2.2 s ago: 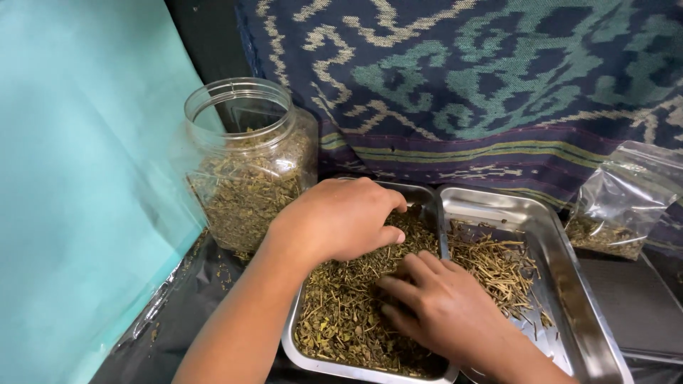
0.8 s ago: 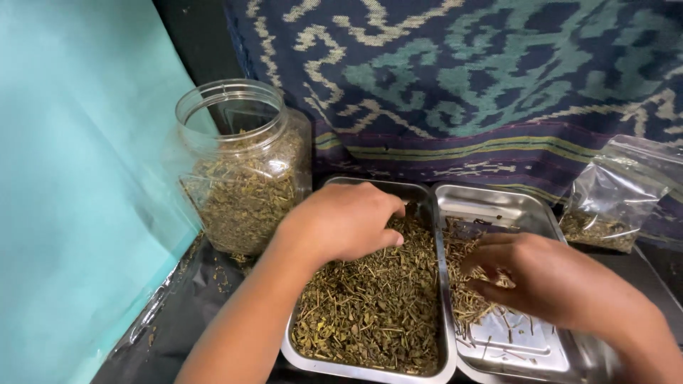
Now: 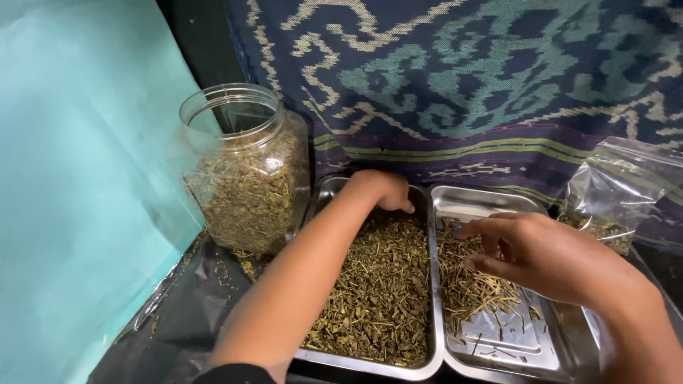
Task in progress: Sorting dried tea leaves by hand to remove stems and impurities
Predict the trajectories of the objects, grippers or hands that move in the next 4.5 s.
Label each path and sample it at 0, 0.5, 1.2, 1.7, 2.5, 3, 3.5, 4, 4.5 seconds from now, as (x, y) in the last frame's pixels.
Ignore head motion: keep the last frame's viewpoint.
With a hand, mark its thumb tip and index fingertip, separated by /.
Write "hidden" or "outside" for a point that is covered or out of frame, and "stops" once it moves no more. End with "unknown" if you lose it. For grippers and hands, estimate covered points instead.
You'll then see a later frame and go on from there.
left hand: (410, 211)/(397, 204) (422, 221)/(397, 213) (371, 256)/(374, 249) (355, 246)/(354, 254) (419, 259)/(414, 253) (403, 278)/(369, 266) (378, 254)/(358, 256) (362, 242)/(353, 243) (376, 247)/(353, 248)
right hand: (473, 265)/(466, 239) (462, 268)/(455, 245) (456, 267)/(449, 243) (456, 272)/(442, 249) (445, 270)/(443, 262) (464, 267)/(451, 243) (430, 288)/(429, 282) (423, 283)/(399, 254) (470, 259)/(457, 248)

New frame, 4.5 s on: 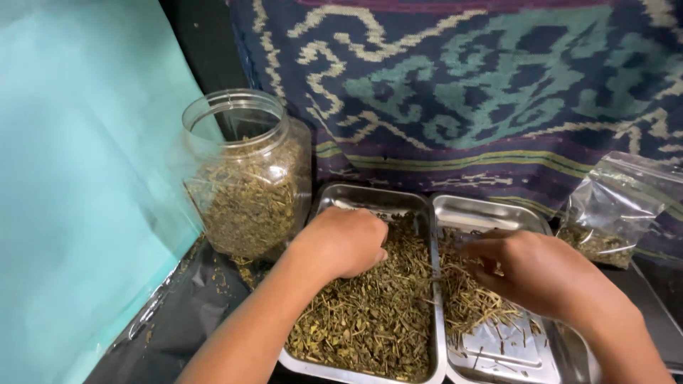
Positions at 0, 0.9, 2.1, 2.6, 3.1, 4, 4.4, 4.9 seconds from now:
left hand: (379, 256)/(355, 256) (383, 259)/(390, 271) (363, 257)/(355, 258) (384, 277)/(374, 269) (372, 250)/(362, 266) (262, 113)/(257, 106) (348, 253)/(322, 261) (352, 241)/(336, 256)
right hand: (474, 270)/(460, 258) (470, 274)/(455, 245) (433, 283)/(440, 278) (457, 269)/(461, 271) (445, 266)/(456, 264) (457, 275)/(439, 248) (454, 278)/(440, 253) (447, 278)/(437, 252)

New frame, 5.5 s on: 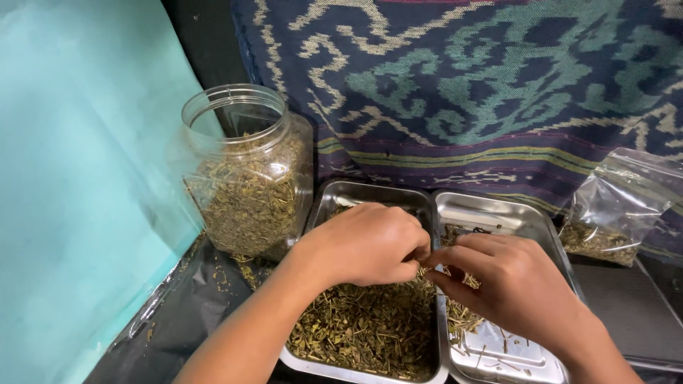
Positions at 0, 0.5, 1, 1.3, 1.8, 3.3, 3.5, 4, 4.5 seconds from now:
left hand: (403, 265)/(406, 263) (404, 281)/(401, 280) (414, 273)/(415, 272) (360, 240)/(352, 262) (368, 243)/(349, 244) (400, 210)/(401, 209) (399, 212)/(398, 211) (391, 207)/(388, 203) (391, 207)/(383, 206)
right hand: (443, 282)/(437, 267) (444, 286)/(438, 274) (446, 286)/(447, 276) (458, 282)/(450, 266) (414, 296)/(416, 284) (402, 249)/(399, 236) (407, 231)/(404, 221) (415, 227)/(414, 221) (415, 228)/(414, 223)

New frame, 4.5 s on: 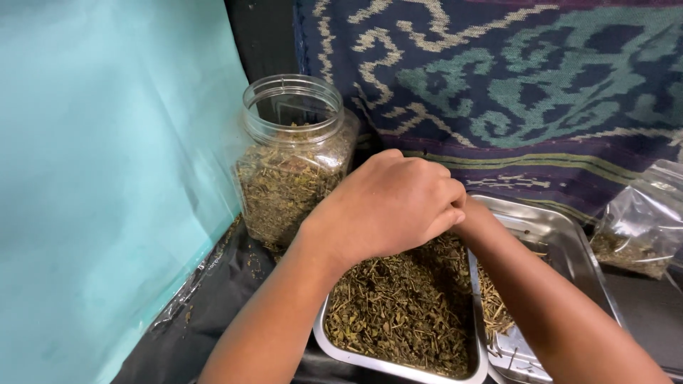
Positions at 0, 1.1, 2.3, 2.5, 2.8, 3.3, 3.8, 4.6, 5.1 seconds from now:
left hand: (456, 210)/(444, 209) (451, 204)/(441, 206) (441, 220)/(434, 214) (445, 223)/(432, 216) (441, 225)/(429, 217) (436, 226)/(439, 218) (425, 237)/(428, 249) (450, 156)/(453, 158) (320, 79)/(320, 82)
right hand: (439, 233)/(437, 228) (435, 216)/(436, 214) (502, 271)/(498, 251) (463, 244)/(455, 233) (430, 239)/(436, 228) (544, 233)/(546, 246) (543, 282)/(532, 256) (539, 281)/(528, 252) (515, 288)/(503, 254)

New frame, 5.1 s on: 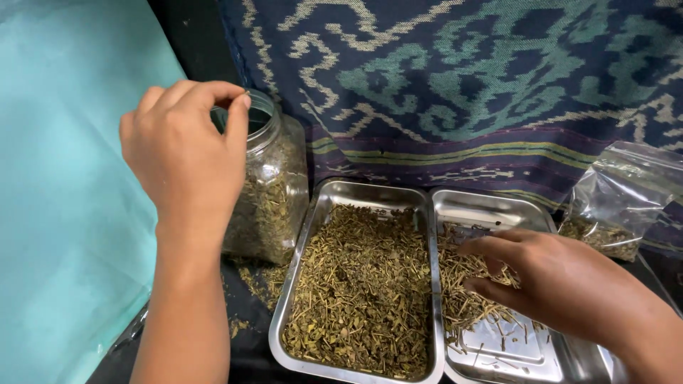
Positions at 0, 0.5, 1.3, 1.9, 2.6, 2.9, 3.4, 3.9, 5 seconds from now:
left hand: (237, 97)/(237, 100) (394, 195)/(383, 189) (366, 245)/(365, 255) (363, 245)/(365, 261) (383, 264)/(374, 275) (398, 265)/(391, 272) (367, 242)/(367, 255) (381, 257)/(371, 273) (387, 261)/(373, 266)
right hand: (472, 284)/(463, 248) (445, 305)/(443, 299) (430, 287)/(414, 265) (436, 276)/(436, 268) (442, 276)/(434, 264) (439, 282)/(432, 267) (485, 266)/(506, 286) (462, 279)/(449, 260) (471, 288)/(460, 264)

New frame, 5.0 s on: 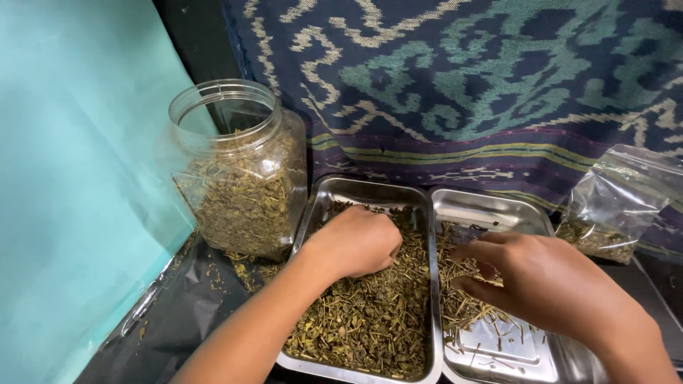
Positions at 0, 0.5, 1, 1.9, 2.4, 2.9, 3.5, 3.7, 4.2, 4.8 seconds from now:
left hand: (383, 257)/(369, 262) (404, 213)/(387, 220) (257, 94)/(260, 101) (339, 131)/(339, 127) (350, 135)/(347, 131) (385, 154)/(382, 154) (419, 223)/(405, 218) (403, 247)/(399, 243) (330, 256)/(339, 267) (375, 205)/(374, 202)
right hand: (468, 284)/(457, 261) (466, 285)/(456, 259) (463, 286)/(452, 258) (321, 210)/(322, 199) (342, 209)/(348, 205) (466, 241)/(462, 241) (501, 272)/(477, 250) (493, 278)/(469, 252) (488, 287)/(475, 248) (487, 291)/(478, 253)

